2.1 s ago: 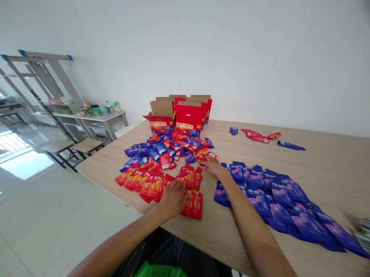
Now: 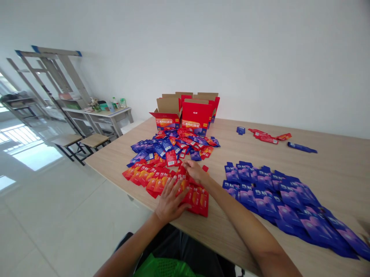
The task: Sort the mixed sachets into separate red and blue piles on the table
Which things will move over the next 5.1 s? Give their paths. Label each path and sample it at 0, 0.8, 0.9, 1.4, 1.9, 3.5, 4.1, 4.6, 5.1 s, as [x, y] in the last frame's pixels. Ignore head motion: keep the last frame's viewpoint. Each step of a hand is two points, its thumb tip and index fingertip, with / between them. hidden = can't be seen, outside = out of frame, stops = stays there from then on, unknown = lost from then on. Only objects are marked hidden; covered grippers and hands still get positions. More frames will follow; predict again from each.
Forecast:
red sachet: hidden [206, 150] [207, 151] [213, 156] [222, 148] [151, 187] stops
red sachet: [171, 158] [171, 158] [171, 158] [171, 158] [171, 158] [171, 158] [169, 158] [173, 161] [168, 182]
left hand: [188, 205]/[187, 190] [188, 205]/[186, 193] [188, 207]/[186, 191] [189, 205]/[186, 189] [189, 203]/[186, 188] [189, 210]/[193, 201] stops
right hand: [183, 164]/[180, 167] [202, 159]/[201, 157] [204, 159]/[204, 160] [209, 162]/[213, 157] [216, 149]/[217, 151] [160, 196]/[154, 189] [167, 166]/[165, 162] [175, 159]/[177, 162] [170, 182]/[171, 182]

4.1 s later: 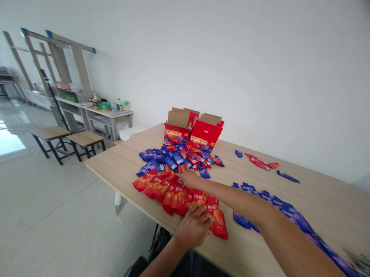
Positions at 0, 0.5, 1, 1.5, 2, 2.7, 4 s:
red sachet: [182, 172] [188, 175] [186, 198] [187, 198] hidden hidden hidden
left hand: [212, 233]/[212, 221] [212, 233]/[212, 222] [210, 232]/[212, 221] [207, 229]/[203, 220] [191, 212]/[192, 205] [194, 212]/[195, 204] [200, 213]/[197, 202]
right hand: [180, 180]/[177, 175] [192, 174]/[194, 177] [189, 198]/[191, 198] [190, 202]/[191, 203] [184, 180]/[180, 179] [177, 173]/[179, 163] unknown

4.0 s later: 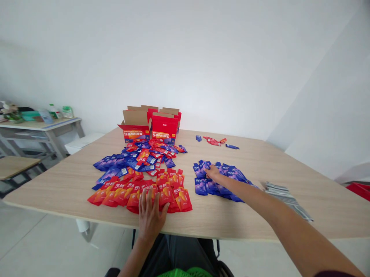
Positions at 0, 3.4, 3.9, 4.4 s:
blue sachet: [104, 180] [107, 166] [147, 190] [177, 204]
left hand: [164, 201]/[159, 193] [104, 170]/[108, 166] [133, 189]/[139, 186] [167, 201]/[175, 204]

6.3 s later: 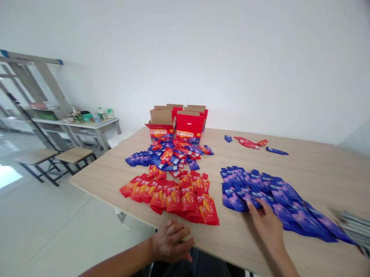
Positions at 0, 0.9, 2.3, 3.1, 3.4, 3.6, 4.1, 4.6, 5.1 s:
blue sachet: [194, 165] [194, 165] [194, 165] [194, 165] [194, 165] [194, 165] [198, 165] [228, 159] [236, 168]
left hand: [190, 260]/[191, 239] [140, 158]/[132, 157] [140, 153]/[137, 159] [122, 181]/[125, 182] [122, 181]/[124, 181] [122, 180]/[123, 181] [126, 177]/[127, 180] [128, 176]/[127, 178] [125, 179]/[124, 181]
right hand: [246, 199]/[252, 198] [242, 203]/[253, 197] [232, 206]/[237, 200] [201, 254]/[195, 243] [194, 178]/[192, 175] [189, 165]/[193, 163] [194, 160]/[197, 159] [228, 160]/[232, 161] unknown

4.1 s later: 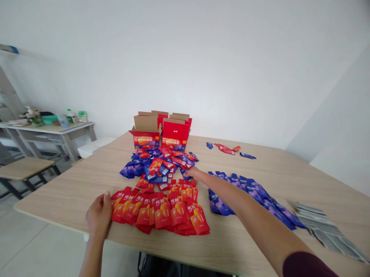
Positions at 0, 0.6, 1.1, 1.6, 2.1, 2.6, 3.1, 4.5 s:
blue sachet: [187, 174] [214, 166] [221, 174] [228, 183] hidden hidden hidden hidden
blue sachet: hidden hidden hidden hidden [193, 158] [193, 157] [214, 164] hidden
right hand: [183, 168]/[185, 167] [214, 167]/[218, 168] unknown

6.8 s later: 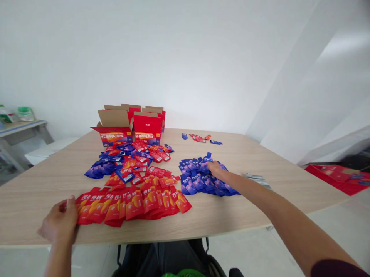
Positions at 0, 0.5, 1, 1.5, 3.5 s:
blue sachet: [207, 159] [213, 163] [213, 166] hidden hidden
blue sachet: [124, 175] [124, 175] [124, 175] [124, 175] [164, 167]
right hand: [206, 162]/[206, 161] [212, 160]/[216, 160] [216, 169]/[214, 168] [178, 169]/[175, 168] [163, 167]/[165, 167]

